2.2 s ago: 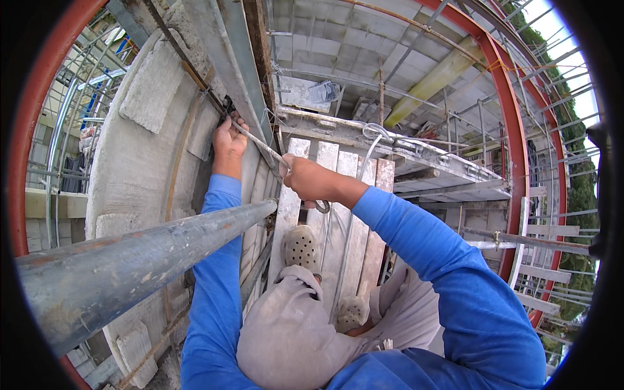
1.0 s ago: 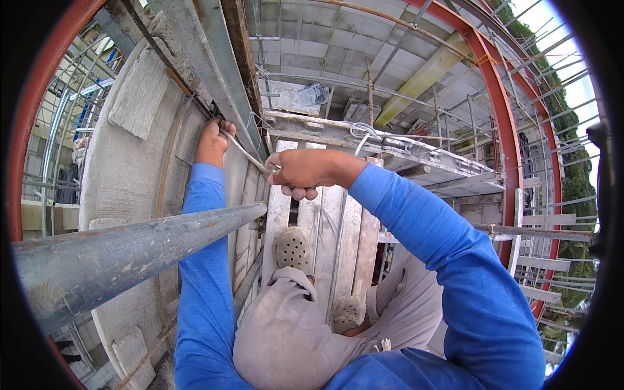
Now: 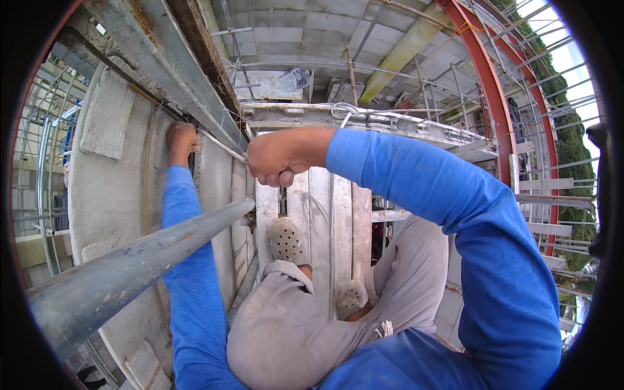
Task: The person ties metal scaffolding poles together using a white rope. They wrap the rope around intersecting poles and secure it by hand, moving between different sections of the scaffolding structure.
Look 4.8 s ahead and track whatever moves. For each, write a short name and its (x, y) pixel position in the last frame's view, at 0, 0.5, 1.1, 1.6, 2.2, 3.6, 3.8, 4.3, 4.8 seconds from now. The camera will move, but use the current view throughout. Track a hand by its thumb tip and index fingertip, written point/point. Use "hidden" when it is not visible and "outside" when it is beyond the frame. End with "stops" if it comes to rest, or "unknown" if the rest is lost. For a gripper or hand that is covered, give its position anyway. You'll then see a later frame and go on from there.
metal rebar hook tool with loop handle: (234, 154) (235, 176) (239, 166) (231, 172) (228, 178) (291, 161) (285, 171) (284, 141) (279, 69)
left hand: (187, 132)/(191, 135) (181, 137)/(183, 142) (181, 142)/(182, 144) (182, 140)/(182, 143) (143, 96)/(143, 102) (125, 280)/(156, 235) (128, 282)/(161, 234) (127, 228)/(170, 237) (293, 275)/(259, 229)
right hand: (260, 181)/(262, 178) (253, 209)/(255, 203) (262, 188)/(254, 184) (255, 205)/(254, 198) (244, 196)/(255, 210) (306, 193)/(311, 192) (304, 199)/(309, 198) (305, 185)/(307, 182) (306, 182)/(306, 183)

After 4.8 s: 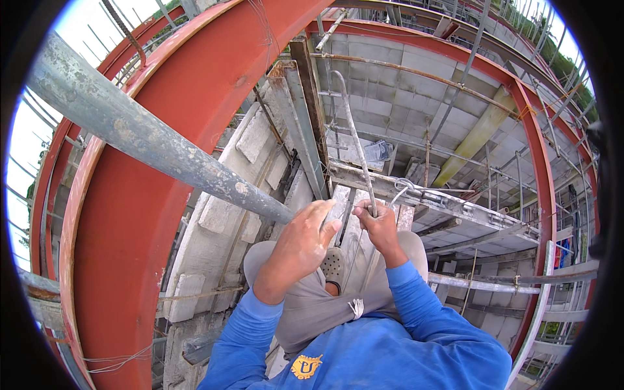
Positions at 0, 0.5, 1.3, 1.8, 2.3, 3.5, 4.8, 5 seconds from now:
metal rebar hook tool with loop handle: (359, 148) (402, 158) (407, 153) (439, 138) (476, 151) (414, 130) (352, 207) (345, 199)
thin metal tie wire: hidden (382, 200) (387, 219) (385, 232) (387, 235) (383, 190) hidden hidden
left hand: (338, 220)/(331, 207) (379, 175)/(372, 173) (388, 191)/(390, 209) (405, 205)/(408, 221) (409, 208)/(415, 224) (383, 199)/(379, 205) (280, 139)/(283, 139) (278, 140)/(281, 139)
right hand: (358, 209)/(358, 211) (380, 206)/(375, 209) (392, 219)/(393, 220) (415, 197)/(414, 201) (422, 212)/(420, 210) (385, 178)/(394, 182) (372, 236)/(370, 227) (356, 224)/(356, 211)

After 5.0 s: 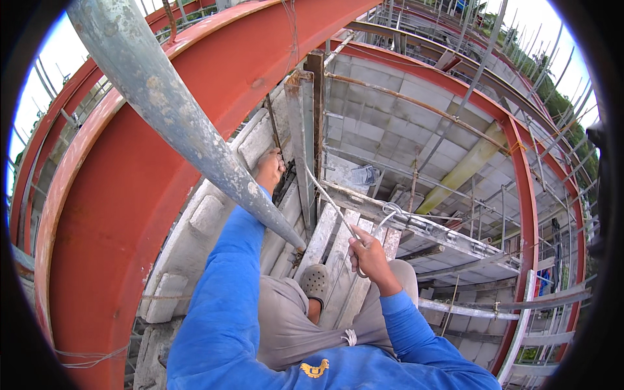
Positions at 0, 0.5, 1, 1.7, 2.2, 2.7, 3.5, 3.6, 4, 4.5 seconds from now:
metal rebar hook tool with loop handle: (340, 214) (299, 193) (317, 184) (303, 181) (293, 182) (295, 188) (306, 193) (303, 194) (301, 201) (317, 191)
right hand: (350, 240)/(349, 228) (305, 209)/(305, 199) (323, 209)/(326, 195) (316, 206)/(315, 189) (317, 222)/(309, 191) (320, 229)/(313, 202) (321, 231)/(323, 223) (315, 231)/(317, 227) (307, 230)/(311, 236) (326, 217)/(324, 217)

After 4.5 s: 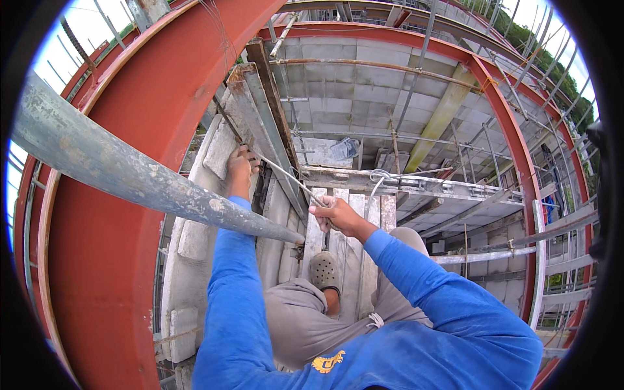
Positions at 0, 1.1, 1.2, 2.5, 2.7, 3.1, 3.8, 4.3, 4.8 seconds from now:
metal rebar hook tool with loop handle: (295, 181) (288, 193) (288, 192) (347, 209) (335, 209) (335, 211) (350, 165) (336, 158) (275, 224)
left hand: (242, 150)/(246, 149) (240, 191)/(247, 187) (237, 200)/(244, 194) (223, 200)/(194, 191) (222, 202)/(198, 196) (244, 193)/(196, 178) (243, 196)/(194, 191) (299, 253)/(293, 243) (239, 275)/(245, 265)
right hand: (312, 206)/(310, 206) (301, 218)/(301, 224) (299, 219)/(299, 225) (349, 232)/(351, 232) (346, 239)/(346, 237) (350, 231)/(352, 230) (351, 225)/(354, 222) (294, 229)/(299, 225) (275, 287)/(281, 286)

